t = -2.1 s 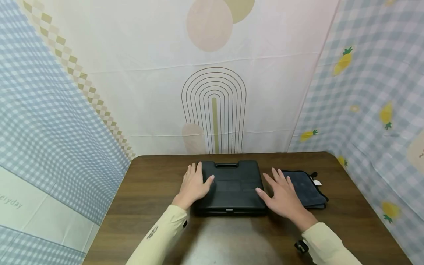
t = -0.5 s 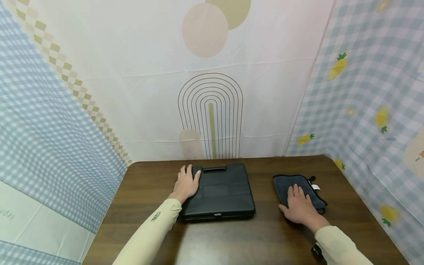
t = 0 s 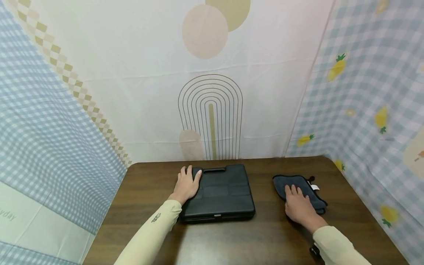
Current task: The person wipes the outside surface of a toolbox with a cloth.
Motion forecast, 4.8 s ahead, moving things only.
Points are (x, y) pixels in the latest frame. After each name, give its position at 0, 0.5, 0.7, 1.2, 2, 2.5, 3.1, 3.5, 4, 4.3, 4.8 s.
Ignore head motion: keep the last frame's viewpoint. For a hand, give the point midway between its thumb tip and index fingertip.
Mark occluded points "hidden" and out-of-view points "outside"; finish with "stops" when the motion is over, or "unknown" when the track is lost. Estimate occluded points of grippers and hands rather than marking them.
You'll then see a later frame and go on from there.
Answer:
dark blue-gray cloth: (299, 194) (279, 178) (271, 174) (250, 162) (232, 167) (231, 167) (233, 167) (238, 167) (239, 167) (239, 167) (248, 175)
right hand: (288, 193) (284, 168) (279, 163) (255, 158) (218, 167) (216, 168) (220, 167) (234, 163) (237, 162) (239, 162) (247, 171)

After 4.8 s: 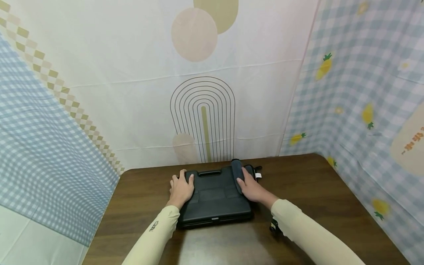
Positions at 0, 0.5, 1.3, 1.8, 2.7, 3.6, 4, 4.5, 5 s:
dark blue-gray cloth: (243, 176) (252, 197) (251, 202) (252, 202) (227, 204) (226, 193) (224, 178) (224, 175) (227, 171)
right hand: (242, 172) (248, 193) (249, 197) (245, 199) (212, 216) (209, 197) (210, 180) (209, 175) (212, 171)

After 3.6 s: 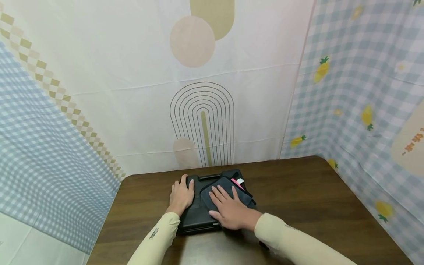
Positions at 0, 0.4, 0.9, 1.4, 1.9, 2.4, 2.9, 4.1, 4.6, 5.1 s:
dark blue-gray cloth: (227, 197) (225, 181) (225, 178) (228, 175) (233, 174) (237, 172) (237, 174) (248, 206) (252, 214) (249, 208)
right hand: (210, 201) (210, 184) (210, 179) (213, 175) (220, 167) (229, 164) (232, 165) (245, 199) (243, 209) (237, 213)

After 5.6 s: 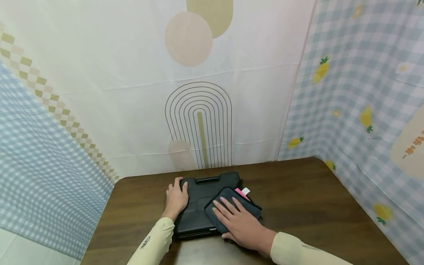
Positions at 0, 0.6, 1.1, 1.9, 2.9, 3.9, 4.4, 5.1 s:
dark blue-gray cloth: (232, 211) (227, 211) (224, 204) (221, 184) (221, 180) (234, 178) (238, 178) (244, 194)
right hand: (218, 223) (210, 222) (206, 205) (205, 180) (207, 173) (227, 169) (234, 168) (243, 184)

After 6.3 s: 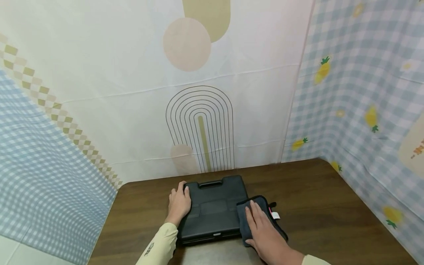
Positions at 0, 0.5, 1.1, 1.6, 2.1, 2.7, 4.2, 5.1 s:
dark blue-gray cloth: (257, 222) (240, 218) (236, 219) (234, 215) (228, 195) (224, 185) (241, 184) (252, 205)
right hand: (245, 225) (225, 230) (218, 227) (216, 219) (212, 193) (211, 181) (235, 169) (247, 188)

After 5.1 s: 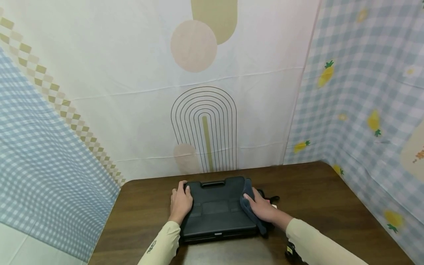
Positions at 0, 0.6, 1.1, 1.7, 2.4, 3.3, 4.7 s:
dark blue-gray cloth: (254, 205) (261, 228) (263, 223) (248, 208) (232, 211) (213, 208) (159, 207)
left hand: (190, 183) (190, 183) (190, 183) (190, 180) (206, 193) (215, 197) (152, 197)
right hand: (249, 189) (254, 210) (258, 202) (245, 188) (229, 194) (204, 205) (233, 177)

